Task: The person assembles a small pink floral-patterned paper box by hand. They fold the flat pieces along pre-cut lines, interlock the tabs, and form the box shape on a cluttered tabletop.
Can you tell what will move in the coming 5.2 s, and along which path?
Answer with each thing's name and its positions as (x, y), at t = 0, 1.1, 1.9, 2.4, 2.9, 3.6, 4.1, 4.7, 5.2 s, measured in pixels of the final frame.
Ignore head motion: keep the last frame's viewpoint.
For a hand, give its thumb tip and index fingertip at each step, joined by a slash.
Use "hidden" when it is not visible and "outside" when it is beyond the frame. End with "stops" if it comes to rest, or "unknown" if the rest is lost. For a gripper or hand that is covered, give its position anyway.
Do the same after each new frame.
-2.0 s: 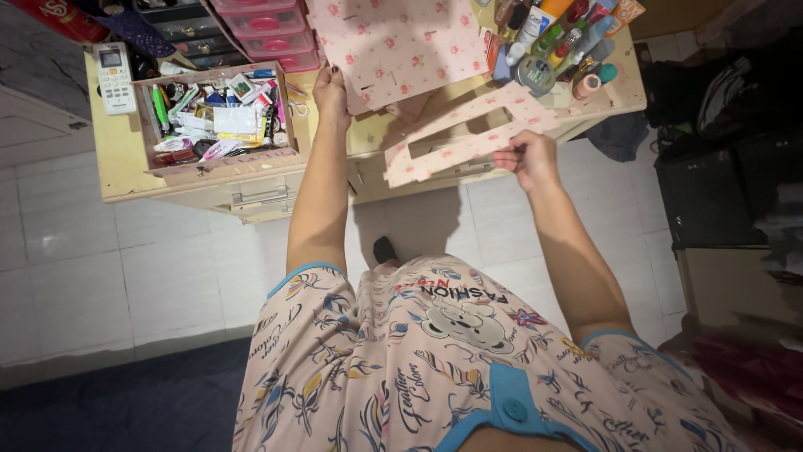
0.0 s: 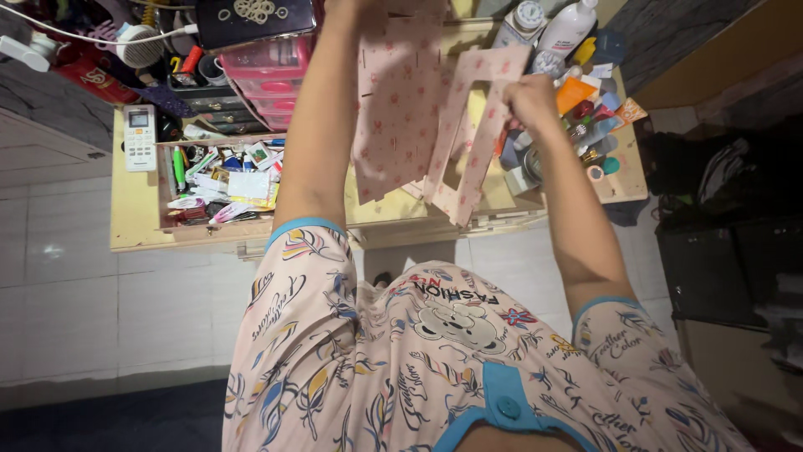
pink floral panel with small slots: hidden (393, 138) (378, 150) (373, 173) (386, 170) stops
pink floral panel with large cutout: (472, 132) (464, 134) (426, 156) (445, 168) (469, 144) stops
right hand: (509, 93)/(508, 102) (489, 79)/(486, 83) (445, 167)/(469, 147) (473, 152)/(477, 147) (501, 124)/(505, 118) (498, 122)/(503, 113) stops

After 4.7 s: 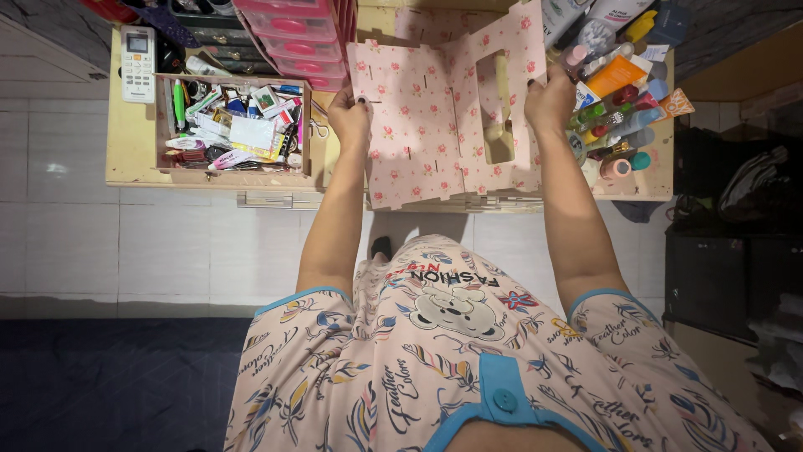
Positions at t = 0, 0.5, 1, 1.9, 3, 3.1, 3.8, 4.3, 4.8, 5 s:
pink floral panel with small slots: (408, 124) (406, 124) (410, 121) (413, 88) (428, 63) (431, 61) (458, 61) (459, 53) (441, 57) (441, 55)
pink floral panel with large cutout: (497, 104) (497, 103) (498, 103) (495, 107) (373, 139) stops
left hand: (362, 101)/(361, 86) (362, 100)/(361, 87) (380, 116)/(366, 82) (396, 86)/(402, 77) (394, 108)/(400, 102) (395, 104)/(399, 101) (385, 74)/(384, 75) (388, 50)/(391, 64) (372, 54)/(378, 70) (371, 56)/(376, 72)
right hand: (535, 82)/(541, 75) (534, 79)/(539, 71) (535, 79)/(536, 59) (532, 94)/(534, 84) (459, 73)/(455, 45) (464, 81)/(453, 35) (525, 110)/(510, 62) (531, 105)/(511, 60) (514, 96)/(493, 56) (512, 94)/(492, 55)

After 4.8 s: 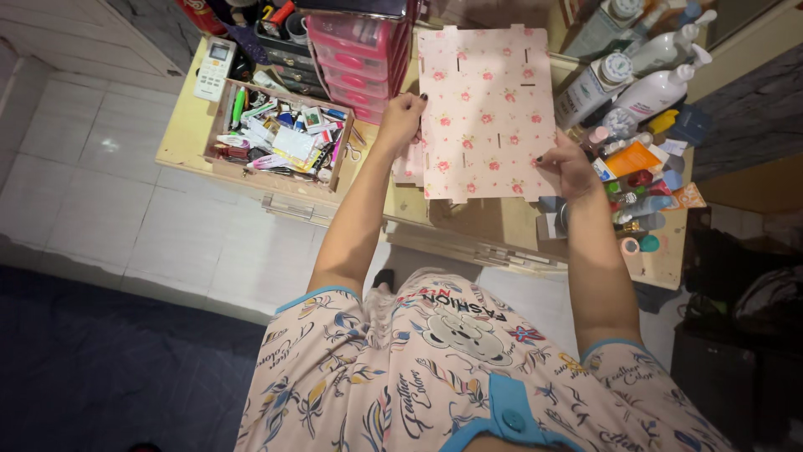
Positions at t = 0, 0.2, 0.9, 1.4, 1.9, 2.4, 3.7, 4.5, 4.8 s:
left hand: (425, 98)/(427, 113) (423, 100)/(425, 114) (435, 107)/(429, 118) (441, 193)/(423, 135) (409, 134)/(400, 130) (387, 111)/(389, 114) (400, 99)/(404, 101) stops
right hand: (544, 160)/(532, 122) (543, 157)/(531, 121) (552, 139)/(551, 128) (549, 141)/(553, 133) (522, 143)/(531, 133) (535, 110)/(543, 115) (413, 93)/(409, 90) stops

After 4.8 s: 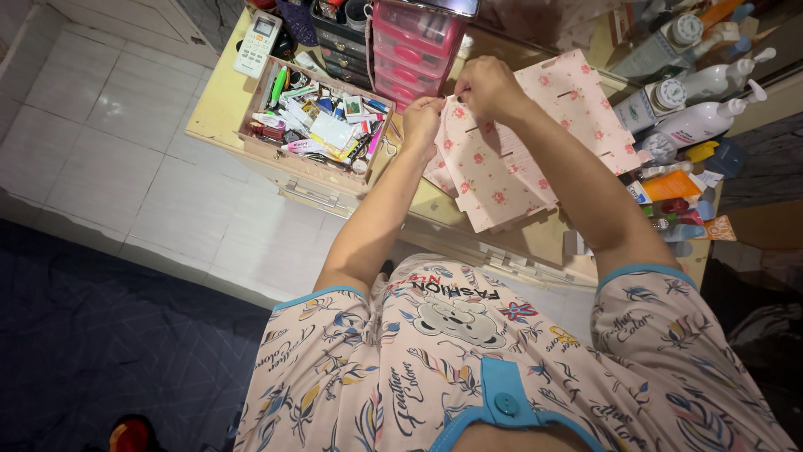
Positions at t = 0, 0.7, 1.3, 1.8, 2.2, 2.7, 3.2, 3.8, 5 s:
pink floral panel with small slots: (537, 139) (538, 137) (537, 135) (532, 136) (530, 138) (523, 143) (510, 150) stops
right hand: (464, 94)/(459, 92) (471, 91)/(466, 88) (484, 54)/(482, 47) outside outside outside (543, 60)/(543, 53) (554, 62)/(550, 56) (555, 56)/(541, 55)

